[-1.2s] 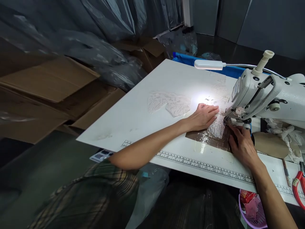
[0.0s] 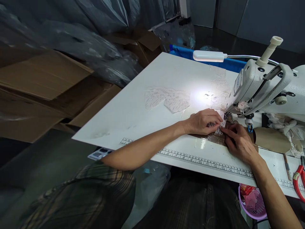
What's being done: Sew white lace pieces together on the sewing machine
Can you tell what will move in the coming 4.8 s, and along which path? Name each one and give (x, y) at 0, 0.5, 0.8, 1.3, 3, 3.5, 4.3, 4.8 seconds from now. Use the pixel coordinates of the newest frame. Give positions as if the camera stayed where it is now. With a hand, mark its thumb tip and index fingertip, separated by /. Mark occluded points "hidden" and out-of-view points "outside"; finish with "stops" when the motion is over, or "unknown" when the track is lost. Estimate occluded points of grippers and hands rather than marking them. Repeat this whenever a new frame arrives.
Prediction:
white lace piece: (220, 117) (220, 118) (221, 118) (219, 116) (217, 105) (216, 101) (219, 99) (219, 99)
left hand: (219, 123)/(220, 127) (220, 130)/(217, 132) (221, 130)/(217, 133) (218, 134)/(217, 134) (220, 126)/(222, 121) (222, 125)/(226, 113) (203, 108)/(202, 101) (185, 101)/(177, 102)
right hand: (227, 136)/(219, 129) (234, 125)/(229, 124) (230, 130)/(222, 126) (228, 131)/(221, 126) unknown

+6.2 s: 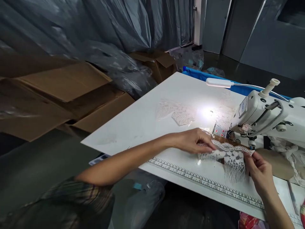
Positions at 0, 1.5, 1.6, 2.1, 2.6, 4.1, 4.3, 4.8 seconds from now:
white lace piece: (228, 157) (211, 147) (214, 146) (214, 142) stops
left hand: (211, 153)/(216, 155) (209, 143)/(215, 133) (210, 147)/(218, 133) (212, 140)/(214, 134) (209, 161)/(210, 157) (212, 154)/(208, 155) (210, 152)/(207, 156) (217, 159)/(215, 158)
right hand: (244, 152)/(240, 156) (226, 154)/(220, 145) (226, 154)/(222, 143) (230, 149)/(222, 136) (228, 150)/(222, 140) (229, 147)/(223, 136) (226, 148)/(220, 140) (230, 148)/(222, 138)

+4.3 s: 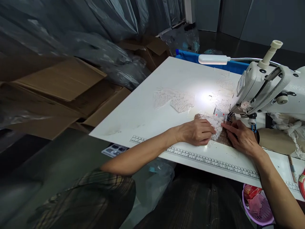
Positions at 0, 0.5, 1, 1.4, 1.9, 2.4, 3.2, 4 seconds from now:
white lace piece: (214, 125) (216, 126) (216, 125) (217, 125) (216, 126) (217, 127) (219, 128) (221, 125)
left hand: (211, 135)/(208, 138) (218, 140)/(216, 140) (214, 138)/(213, 138) (213, 137)/(213, 138) (214, 138)/(215, 139) (218, 143)/(218, 134) (221, 129)/(223, 122) (222, 127)/(227, 121)
right hand: (227, 130)/(221, 124) (230, 130)/(222, 121) (229, 131)/(223, 120) (231, 135)/(222, 127) (232, 136)/(222, 128) (229, 139)/(219, 133) (229, 138)/(220, 131) (229, 135)/(223, 129)

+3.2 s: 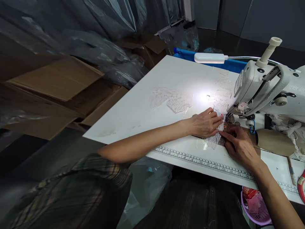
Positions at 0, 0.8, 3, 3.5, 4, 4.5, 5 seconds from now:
white lace piece: (217, 128) (219, 126) (219, 116) stops
left hand: (219, 130)/(221, 123) (220, 128)/(226, 122) (220, 110)/(224, 109) (219, 128)/(217, 130) (221, 131)/(218, 131) (222, 132)/(218, 132) (222, 130)/(215, 133)

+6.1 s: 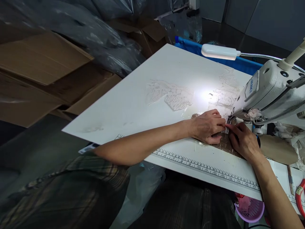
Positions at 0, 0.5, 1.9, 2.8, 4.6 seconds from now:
white lace piece: (223, 108) (223, 105) (223, 102) (223, 100) (225, 98)
white lace piece: (170, 94) (170, 94) (170, 94) (170, 94) (173, 102)
left hand: (221, 136)/(220, 132) (221, 133)/(222, 127) (223, 131)/(224, 123) (224, 130)/(228, 120) (181, 99)/(183, 102)
right hand: (231, 133)/(225, 124) (231, 134)/(225, 125) (241, 126)/(232, 130) (237, 131)/(236, 124) (209, 151)/(202, 141)

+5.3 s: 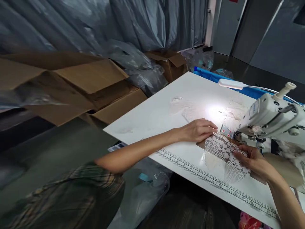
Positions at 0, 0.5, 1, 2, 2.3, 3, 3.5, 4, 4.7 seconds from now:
white lace piece: (227, 155) (233, 153) (224, 145) (223, 146) stops
left hand: (212, 133)/(217, 133) (226, 154)/(226, 144) (226, 146)/(226, 131) (222, 142)/(222, 130) (224, 143)/(222, 132) (223, 144)/(222, 131) (223, 139)/(221, 130) stops
right hand: (232, 150)/(232, 152) (243, 147)/(246, 149) (236, 140)/(234, 139) (236, 150)/(229, 141) (236, 152)/(227, 146) (235, 154)/(227, 148) (237, 153)/(227, 145) (234, 156)/(224, 151) (235, 155)/(226, 150)

